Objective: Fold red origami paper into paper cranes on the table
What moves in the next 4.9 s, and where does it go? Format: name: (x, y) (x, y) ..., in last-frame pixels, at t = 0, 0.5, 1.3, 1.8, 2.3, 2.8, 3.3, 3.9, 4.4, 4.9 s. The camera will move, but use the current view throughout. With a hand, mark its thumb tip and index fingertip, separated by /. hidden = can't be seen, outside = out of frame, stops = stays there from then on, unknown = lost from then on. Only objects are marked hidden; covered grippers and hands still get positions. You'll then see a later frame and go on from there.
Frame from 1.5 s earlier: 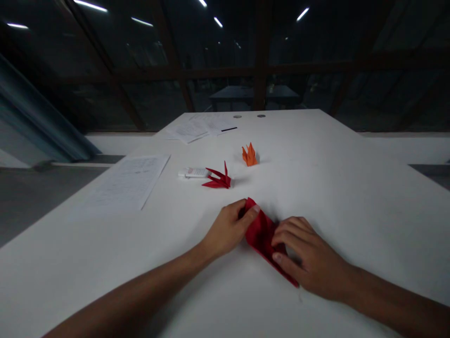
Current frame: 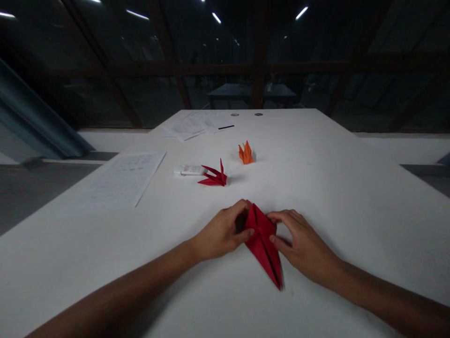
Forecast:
left hand: (254, 230)/(254, 221) (258, 253)/(259, 248) (257, 251)/(261, 204) (262, 251)/(263, 226) (260, 253)/(264, 214) (251, 224)/(262, 212) (264, 248)/(265, 228) (251, 226)/(259, 200) (250, 225)/(255, 191) (248, 230)/(259, 200)
right hand: (275, 234)/(266, 221) (281, 230)/(267, 234) (273, 237)/(264, 218) (272, 241)/(267, 239) (272, 242)/(264, 230) (278, 232)/(265, 223) (273, 227)/(268, 231) (277, 227)/(267, 214) (273, 237)/(260, 229) (275, 245)/(257, 240)

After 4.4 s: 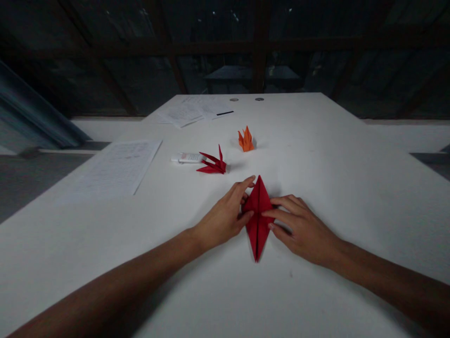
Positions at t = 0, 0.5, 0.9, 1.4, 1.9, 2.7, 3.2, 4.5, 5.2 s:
red origami paper: (259, 216) (257, 220) (256, 212) (258, 206) (264, 211) (256, 212) (260, 212) (265, 229) (269, 231)
left hand: (250, 212)/(256, 178) (248, 217)/(260, 187) (256, 218)/(261, 183) (257, 201)/(258, 184) (262, 204)/(259, 190) (253, 197)/(253, 194) (253, 206)/(257, 203) (262, 223)/(267, 213) (248, 227)/(265, 217)
right hand: (274, 224)/(261, 216) (276, 232)/(258, 227) (277, 229)/(259, 225) (271, 212)/(269, 192) (272, 207)/(269, 197) (266, 237)/(252, 217) (277, 211)/(273, 198) (272, 214)/(265, 208) (272, 220)/(263, 223)

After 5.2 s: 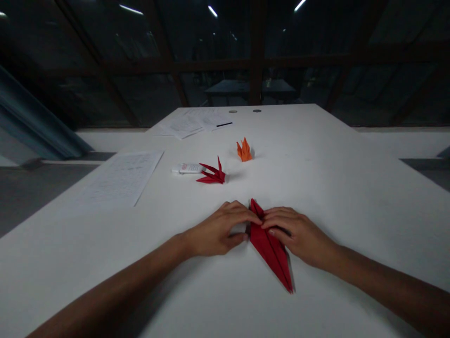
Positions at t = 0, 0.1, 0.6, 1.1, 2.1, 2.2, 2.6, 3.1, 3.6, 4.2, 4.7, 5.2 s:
red origami paper: (267, 240) (268, 241) (266, 247) (264, 240) (263, 223) (265, 220) (269, 227) (261, 229) (262, 226) (264, 225) (262, 230) (265, 232)
left hand: (246, 237)/(263, 226) (254, 241)/(262, 234) (258, 237)/(261, 229) (258, 240)/(257, 229) (261, 237)/(265, 200) (261, 230)/(265, 201) (253, 227)/(271, 211) (257, 243)/(252, 236) (258, 244)/(255, 240) (256, 234)/(263, 214) (257, 234)/(263, 228) (260, 241)/(264, 224)
right hand: (270, 229)/(261, 232) (271, 229)/(262, 226) (266, 239)/(259, 234) (270, 234)/(265, 234) (273, 228)/(265, 219) (274, 222)/(268, 200) (278, 228)/(270, 235) (273, 243)/(268, 245) (269, 245)/(267, 246) (271, 230)/(265, 213) (268, 234)/(266, 229) (270, 234)/(266, 226)

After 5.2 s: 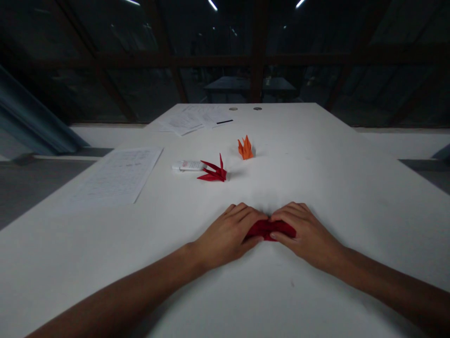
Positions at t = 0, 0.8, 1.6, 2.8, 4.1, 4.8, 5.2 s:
red origami paper: (267, 230) (267, 229) (268, 209) (272, 210) (265, 216) (265, 226) (265, 227)
left hand: (262, 239)/(267, 223) (264, 236)/(269, 233) (258, 208)/(245, 184) (269, 218)/(258, 209) (254, 220)/(269, 206) (255, 229)/(266, 214) (255, 229)/(264, 217)
right hand: (272, 232)/(269, 225) (273, 236)/(269, 235) (283, 211)/(277, 201) (275, 214)/(276, 218) (277, 217)/(268, 205) (275, 221)/(265, 214) (276, 222)/(266, 215)

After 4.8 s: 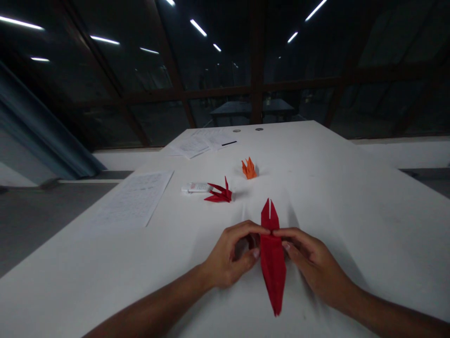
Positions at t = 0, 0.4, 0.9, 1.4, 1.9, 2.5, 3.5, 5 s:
red origami paper: (271, 249) (271, 250) (271, 242) (275, 241) (276, 238) (274, 237) (279, 248) (271, 241)
left hand: (261, 252)/(271, 237) (261, 252)/(269, 240) (267, 241)/(268, 241) (266, 238)/(270, 209) (270, 246)/(275, 229) (264, 251)/(276, 240) (274, 255)/(272, 252) (268, 241)/(263, 227)
right hand: (281, 243)/(271, 236) (281, 245)/(272, 237) (281, 244)/(275, 240) (282, 235)/(285, 233) (280, 242)/(280, 228) (283, 248)/(279, 241) (279, 247)/(281, 242) (279, 248)/(281, 246)

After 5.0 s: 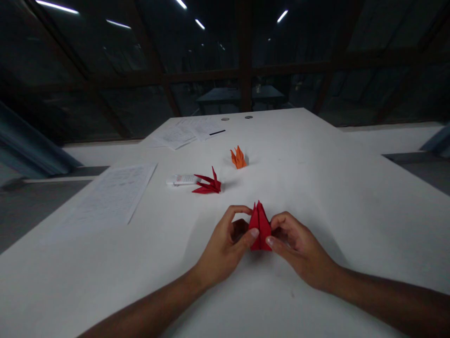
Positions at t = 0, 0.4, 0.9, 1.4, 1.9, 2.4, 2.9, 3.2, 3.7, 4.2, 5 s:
red origami paper: (260, 230) (261, 233) (265, 240) (267, 243) (268, 243) (266, 237) (267, 238) (267, 240) (269, 247) (268, 234) (255, 206)
left hand: (257, 230)/(252, 216) (262, 236)/(255, 213) (266, 242)/(263, 215) (268, 244)/(265, 219) (270, 245)/(267, 228) (265, 239)/(261, 229) (263, 241)/(263, 230) (265, 243)/(262, 231) (267, 245)/(268, 232) (266, 242)/(260, 240) (232, 207)/(232, 211)
right hand: (268, 236)/(269, 234) (270, 235)/(271, 242) (277, 226)/(267, 214) (280, 228)/(272, 223) (280, 232)/(281, 231) (278, 225)/(273, 224) (276, 230)/(276, 229) (277, 230)/(278, 221) (278, 225)/(275, 229) (276, 227)/(276, 233) (286, 202)/(286, 208)

